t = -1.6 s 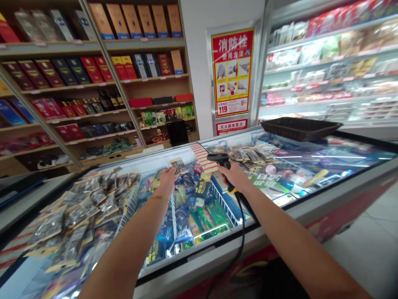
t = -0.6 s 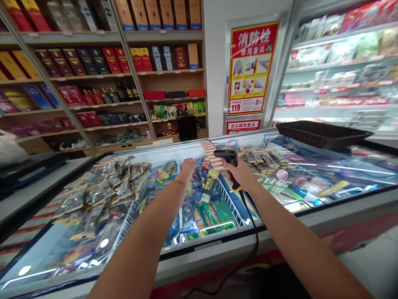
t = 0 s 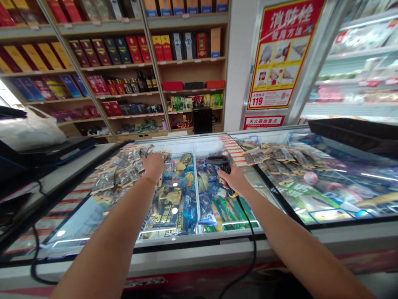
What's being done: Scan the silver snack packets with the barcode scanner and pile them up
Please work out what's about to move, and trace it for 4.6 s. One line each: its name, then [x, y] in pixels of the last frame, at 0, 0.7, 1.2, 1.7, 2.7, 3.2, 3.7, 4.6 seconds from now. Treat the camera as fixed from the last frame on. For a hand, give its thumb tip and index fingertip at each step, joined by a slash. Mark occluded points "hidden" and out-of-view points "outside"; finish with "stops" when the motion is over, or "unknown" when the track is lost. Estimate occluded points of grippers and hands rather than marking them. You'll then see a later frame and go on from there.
black and yellow barcode scanner: [222, 164] [224, 164] [222, 165] [219, 167] [243, 156] [319, 155] [267, 153] [231, 162]
silver snack packet: [162, 157] [195, 165] [191, 159] [191, 157] [205, 153] hidden hidden hidden
left hand: [161, 161]/[161, 160] [197, 164]/[188, 165] [188, 158]/[186, 156] [189, 160]/[186, 156] [204, 154]/[198, 152] unknown
right hand: [217, 171]/[222, 172] [219, 171]/[224, 172] [218, 174]/[223, 174] [216, 177]/[219, 177] [238, 165]/[243, 167] [308, 161]/[313, 164] [260, 160]/[265, 162] [226, 170]/[231, 172]

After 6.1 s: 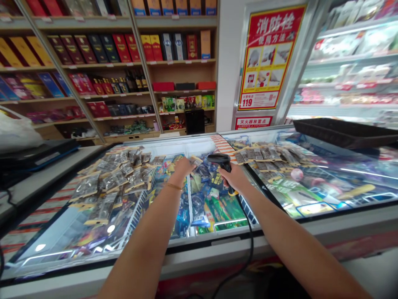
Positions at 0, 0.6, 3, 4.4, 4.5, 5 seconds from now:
black and yellow barcode scanner: [222, 162] [216, 165] [287, 152] [220, 163] [220, 164] [216, 165]
silver snack packet: [195, 163] [187, 157] [251, 153] hidden hidden hidden
left hand: [194, 165]/[190, 163] [185, 158]/[182, 156] unknown
right hand: [217, 170]/[221, 170] [213, 175]/[216, 175] [277, 158]/[283, 161] [216, 171]/[220, 172] [216, 172]/[220, 173] [213, 176]/[218, 177]

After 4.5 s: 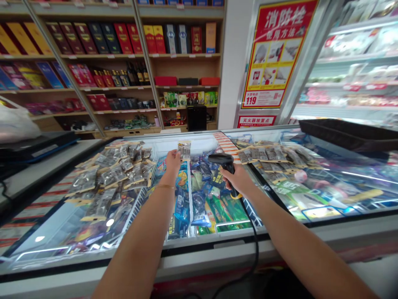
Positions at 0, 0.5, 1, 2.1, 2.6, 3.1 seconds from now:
black and yellow barcode scanner: [224, 162] [219, 163] [220, 163] [316, 149] [288, 149] [220, 154]
silver snack packet: [184, 151] [186, 150] [186, 150] [258, 142] hidden hidden
left hand: [180, 152]/[178, 151] [185, 155]/[179, 150] [186, 156]/[180, 150] [263, 142]/[257, 138] unknown
right hand: [219, 170]/[224, 172] [217, 174]/[221, 176] [217, 174]/[221, 176] [305, 156]/[311, 159] [280, 156]/[286, 159] [214, 161]/[219, 162]

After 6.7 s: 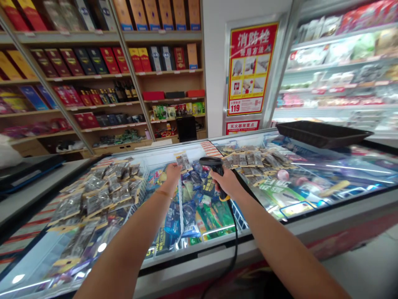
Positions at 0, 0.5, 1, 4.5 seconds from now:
black and yellow barcode scanner: [214, 164] [285, 156] [249, 157] [291, 150]
right hand: [209, 173]/[214, 174] [278, 163]/[282, 165] [242, 164]/[247, 166] [283, 157]/[287, 159]

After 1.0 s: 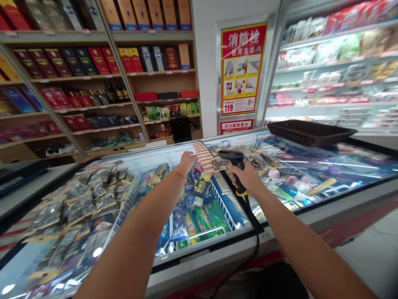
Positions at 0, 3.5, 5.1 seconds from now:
black and yellow barcode scanner: [234, 159] [276, 151] [184, 172]
left hand: [197, 155]/[194, 153] [237, 141]/[232, 140] [115, 175]/[116, 173]
right hand: [227, 166]/[233, 167] [268, 158]/[272, 160] [180, 180]/[185, 180]

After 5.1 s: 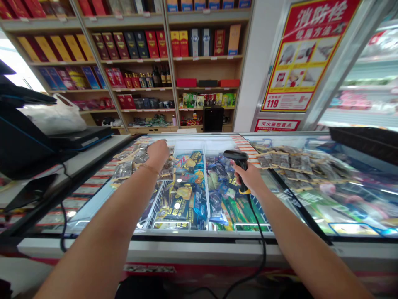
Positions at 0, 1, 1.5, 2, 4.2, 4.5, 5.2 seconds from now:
black and yellow barcode scanner: [238, 159] [235, 163] [230, 165] [230, 166] [242, 158] [242, 162] [241, 163]
left hand: [169, 149]/[169, 147] [204, 159]/[198, 158] [199, 158]/[197, 153] [199, 158]/[197, 153] [174, 165]/[170, 158] unknown
right hand: [232, 166]/[237, 167] [230, 170]/[234, 171] [226, 175]/[230, 176] [226, 175]/[229, 176] [235, 163]/[241, 165] [234, 169]/[240, 170] [235, 172]/[240, 172]

